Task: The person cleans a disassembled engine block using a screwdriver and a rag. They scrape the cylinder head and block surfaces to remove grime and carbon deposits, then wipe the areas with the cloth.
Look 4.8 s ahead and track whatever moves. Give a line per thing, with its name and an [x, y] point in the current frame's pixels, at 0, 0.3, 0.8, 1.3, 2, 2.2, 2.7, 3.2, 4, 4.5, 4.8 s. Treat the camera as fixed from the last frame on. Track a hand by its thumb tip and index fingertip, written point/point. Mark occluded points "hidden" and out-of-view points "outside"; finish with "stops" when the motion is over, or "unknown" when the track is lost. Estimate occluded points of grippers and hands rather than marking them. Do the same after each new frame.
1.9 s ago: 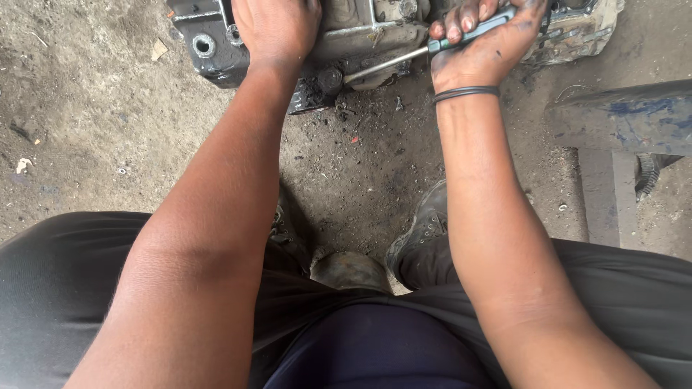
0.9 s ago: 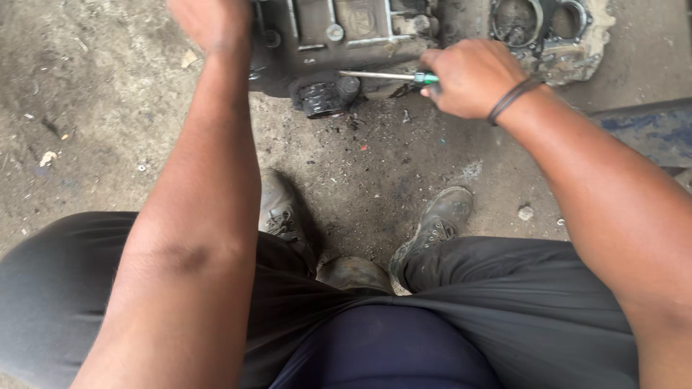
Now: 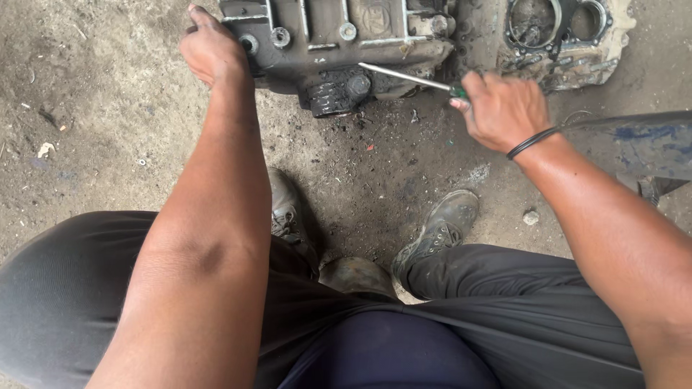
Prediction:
green-handled screwdriver: [443, 88] [393, 102] [429, 107] [429, 103] [422, 107] [444, 99] [449, 98] [446, 102] [404, 99] [404, 98] [462, 101]
right hand: [450, 94]/[470, 95] [412, 113]/[430, 115] [444, 118]/[459, 118] [439, 114]/[455, 117] [440, 119]/[453, 122] [448, 111]/[463, 113] [449, 110]/[465, 111] [446, 112]/[459, 114] [420, 116]/[435, 119] [418, 111]/[435, 112] [463, 112]/[485, 109]

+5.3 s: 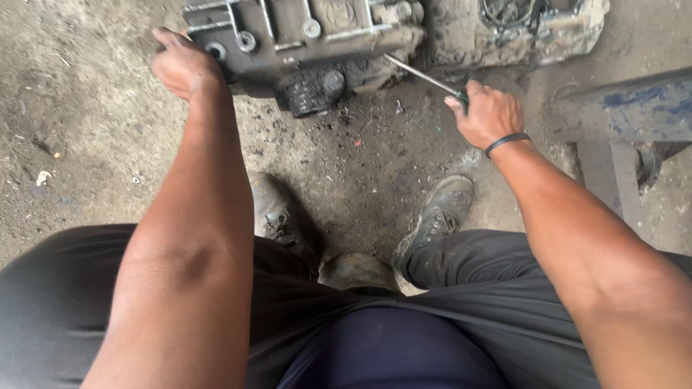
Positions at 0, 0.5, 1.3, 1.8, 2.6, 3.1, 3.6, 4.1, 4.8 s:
green-handled screwdriver: [450, 91] [403, 84] [472, 77] [480, 73] [461, 75] [419, 82] [456, 85] [416, 84] [460, 83]
right hand: [449, 100]/[475, 103] [413, 94]/[441, 93] [468, 85]/[499, 84] [478, 87]/[509, 81] [453, 88]/[486, 86] [424, 93]/[455, 90] [453, 93]/[483, 95] [417, 96]/[448, 93] [441, 92]/[475, 94]

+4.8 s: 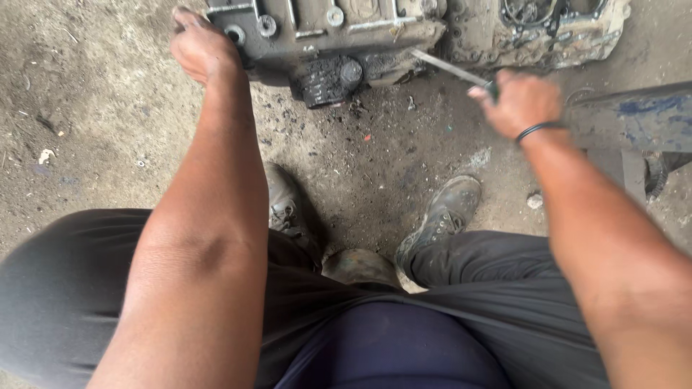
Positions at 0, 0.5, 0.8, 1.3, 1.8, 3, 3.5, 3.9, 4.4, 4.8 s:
green-handled screwdriver: [481, 83] [456, 88] [423, 85] [381, 81] [314, 111] [323, 123] [328, 135] [330, 137] [330, 134] [338, 124]
left hand: [172, 8]/[199, 23] [174, 12]/[203, 28] [174, 9]/[204, 26] [193, 9]/[209, 30] [234, 63]/[244, 77] [310, 95]/[305, 97] [316, 94]/[311, 101] [317, 93]/[313, 95] [315, 91]/[312, 96] [309, 86]/[308, 93]
right hand: [461, 90]/[494, 95] [441, 99]/[472, 101] [418, 97]/[446, 100] [391, 93]/[408, 76] [320, 117]/[331, 126] [329, 164]/[332, 165] [323, 168]/[337, 176] [324, 166]/[334, 175] [323, 160]/[336, 172] [341, 150]/[348, 149]

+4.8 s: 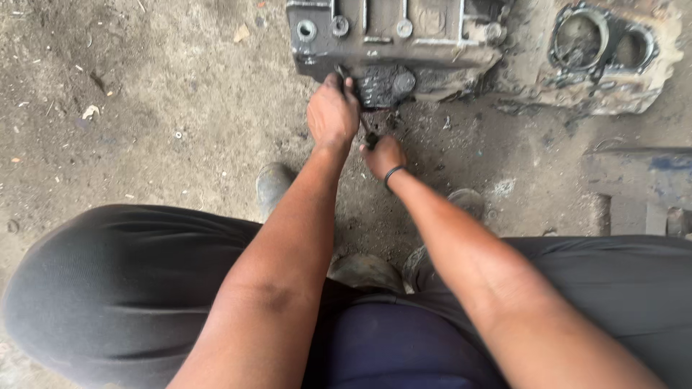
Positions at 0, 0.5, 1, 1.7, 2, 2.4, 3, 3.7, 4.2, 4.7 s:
green-handled screwdriver: [364, 124] [400, 112] [419, 101] [452, 100] [420, 95] [408, 95] [416, 88] [415, 85] [408, 84] [409, 85]
left hand: [347, 81]/[344, 87] [363, 69]/[357, 83] [382, 66]/[376, 77] [405, 70]/[393, 78] [381, 66]/[376, 78] [371, 66]/[371, 83] [391, 62]/[392, 75] [395, 61]/[391, 75] [396, 61]/[395, 76] [389, 60]/[389, 71]
right hand: [359, 150]/[366, 151] [402, 137]/[416, 144] [432, 112]/[436, 122] [457, 106]/[459, 121] [439, 103]/[444, 117] [422, 103]/[436, 112] [435, 96]/[424, 78] [430, 99]/[420, 80] [430, 99]/[423, 72] [425, 99]/[414, 81]

